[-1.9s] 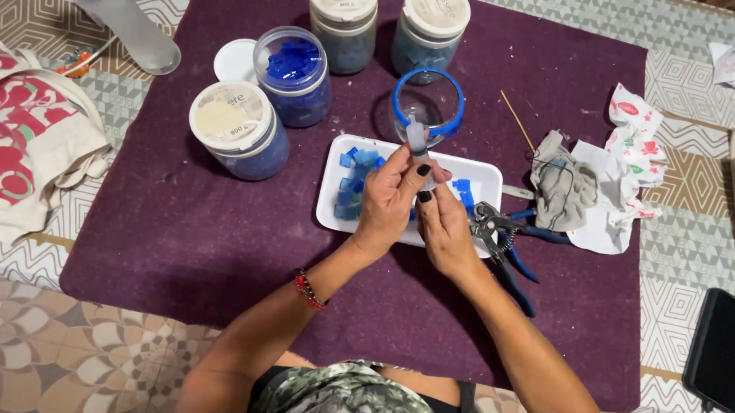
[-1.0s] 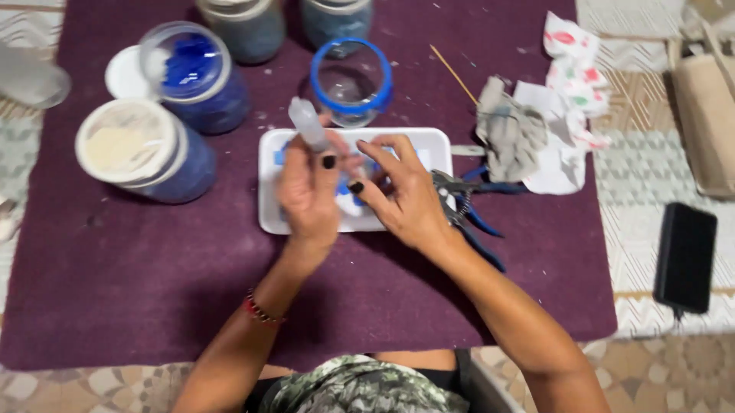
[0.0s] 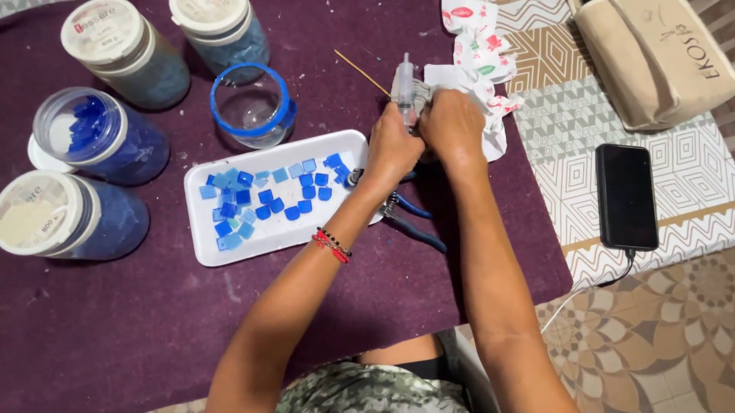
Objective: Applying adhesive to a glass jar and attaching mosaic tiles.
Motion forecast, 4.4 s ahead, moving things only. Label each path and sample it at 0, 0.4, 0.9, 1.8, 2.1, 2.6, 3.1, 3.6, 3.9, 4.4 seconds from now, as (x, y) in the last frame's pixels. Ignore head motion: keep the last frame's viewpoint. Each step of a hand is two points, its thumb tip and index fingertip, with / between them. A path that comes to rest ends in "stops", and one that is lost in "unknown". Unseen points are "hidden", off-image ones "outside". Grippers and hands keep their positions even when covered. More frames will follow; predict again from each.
clear plastic syringe: (405, 94) (362, 86) (260, 169) (195, 190) (270, 181) (297, 176) (304, 178) stops
thin dark wire with looped end: (418, 96) (434, 72) (333, 121) (291, 139) (347, 121) (374, 94) (381, 92) (390, 80) (392, 82) (387, 87)
left hand: (414, 136)/(409, 121) (408, 115)/(390, 102) (291, 179)/(273, 195) (248, 180)/(233, 198) (306, 195)/(275, 199) (305, 191)/(285, 176) stops
right hand: (429, 107)/(435, 110) (453, 44)/(449, 56) (326, 130)/(323, 116) (329, 127)/(310, 126) (350, 107)/(342, 103) (363, 99)/(350, 97) (355, 109)/(349, 104) (354, 112)/(349, 109) (356, 110)/(351, 105) (348, 115)/(346, 109)

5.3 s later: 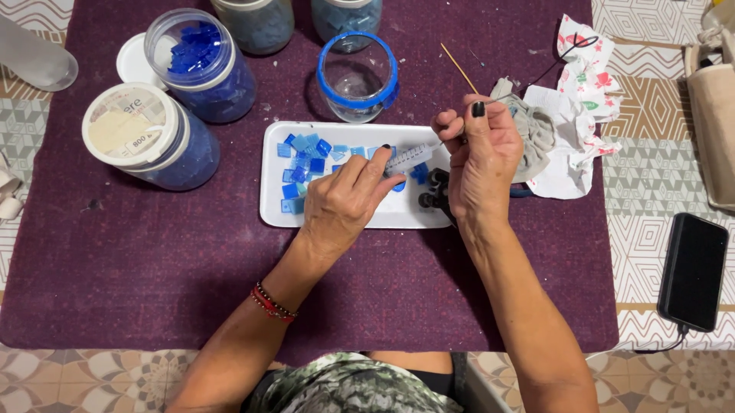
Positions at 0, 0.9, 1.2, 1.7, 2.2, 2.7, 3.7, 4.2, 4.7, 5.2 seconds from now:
clear plastic syringe: (401, 162) (398, 158) (400, 162) (400, 164) (390, 153) (387, 152) (416, 174) (395, 156) (411, 168) (400, 154)
thin dark wire with looped end: (523, 88) (510, 90) (508, 89) (481, 101) (501, 106) (495, 113) (477, 119) (502, 113) (465, 96) (489, 96)
left hand: (401, 176)/(386, 153) (399, 174)/(382, 151) (398, 178)/(390, 164) (390, 170)/(403, 195) (390, 170)/(388, 158) (393, 166)/(376, 151) (410, 188)/(387, 218) (397, 169)/(383, 155) (402, 184)/(386, 207) (395, 173)/(389, 163)
right hand: (475, 106)/(468, 99) (464, 103)/(462, 108) (459, 104)/(459, 103) (435, 115)/(433, 106) (486, 90)/(483, 81) (476, 98)/(475, 91) (483, 93)/(468, 94) (466, 102)/(479, 94) (461, 100)/(450, 99) (467, 101)/(465, 101)

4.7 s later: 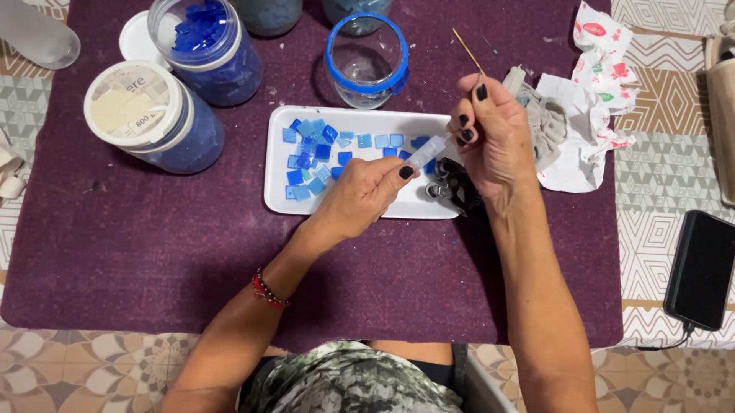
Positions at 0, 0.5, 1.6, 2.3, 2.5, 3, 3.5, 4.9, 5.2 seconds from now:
clear plastic syringe: (420, 156) (410, 142) (411, 147) (409, 144) (406, 141) (405, 141) (409, 147) (402, 134) (402, 137)
thin dark wire with looped end: (479, 83) (505, 82) (487, 76) (505, 72) (505, 89) (520, 94) (510, 88) (506, 75) (502, 86)
left hand: (411, 172)/(394, 196) (405, 161)/(398, 150) (413, 166)/(393, 146) (411, 162)/(394, 143) (409, 159)/(390, 139) (409, 158)/(390, 139) (411, 167)/(393, 145) (399, 148)/(384, 126) (404, 152)/(385, 134)
right hand: (475, 87)/(463, 85) (483, 86)/(479, 88) (476, 91)/(471, 91) (487, 94)/(476, 101) (485, 98)/(480, 96) (486, 95)/(481, 98) (488, 98)/(482, 101) (462, 93)/(460, 88) (463, 93)/(464, 84)

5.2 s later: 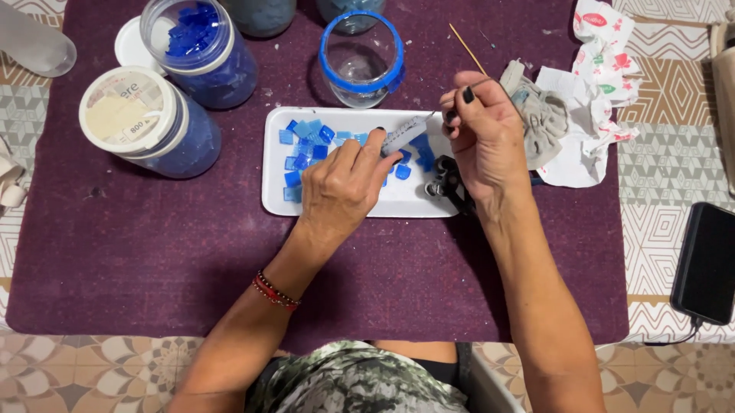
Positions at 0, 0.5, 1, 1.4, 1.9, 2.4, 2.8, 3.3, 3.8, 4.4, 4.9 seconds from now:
clear plastic syringe: (397, 138) (397, 142) (409, 149) (408, 149) (409, 148) (403, 143) (403, 140) (400, 140) (395, 136) (529, 72) (504, 17)
thin dark wire with looped end: (497, 83) (500, 76) (487, 78) (495, 75) (475, 75) (482, 80) (480, 82) (475, 82) (512, 76) (672, 64) (621, 61)
crumpled gray rag: (537, 117) (537, 117) (537, 117) (537, 117) (537, 117) (537, 117) (537, 117) (537, 117) (537, 117) (536, 114) (545, 81)
left hand: (400, 153)/(380, 135) (400, 159)/(381, 139) (402, 170)/(395, 150) (393, 162)/(409, 181) (399, 156)/(399, 173) (397, 163)/(395, 161) (402, 157)/(390, 152) (398, 158)/(386, 149) (390, 155)/(379, 151) (513, 113)/(505, 95) (523, 71)/(509, 60)
right hand: (458, 91)/(458, 82) (458, 93)/(447, 91) (461, 100)/(449, 103) (477, 85)/(466, 81) (453, 97)/(449, 89) (464, 90)/(456, 85) (464, 90)/(460, 83) (459, 90)/(454, 82) (494, 78)/(490, 71) (642, 63)/(652, 52) (617, 57)/(617, 45)

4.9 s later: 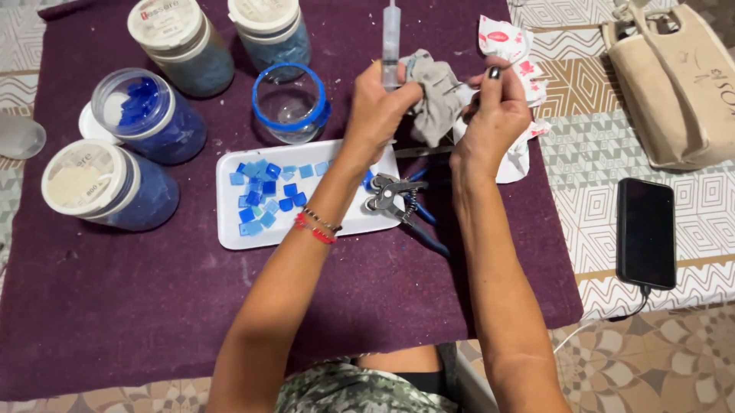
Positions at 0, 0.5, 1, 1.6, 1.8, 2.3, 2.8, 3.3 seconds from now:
clear plastic syringe: (390, 52) (429, 85) (373, 56) (358, 64) (333, 96) (334, 156) (403, 154) (413, 141)
crumpled gray rag: (434, 98) (414, 92) (391, 85) (377, 110) (341, 114) stops
left hand: (419, 91)/(404, 84) (397, 102)/(409, 91) (373, 80)/(371, 75) (374, 91)/(384, 79) (345, 116)/(369, 89) (298, 157)/(363, 147) (313, 157)/(212, 98) (309, 145)/(224, 58)
right hand: (492, 68)/(489, 59) (445, 83)/(445, 68) (510, 75)/(513, 53) (423, 114)/(431, 70) (390, 134)/(387, 128) (328, 172)/(328, 183) (390, 148)/(386, 134) (391, 131)/(392, 129)

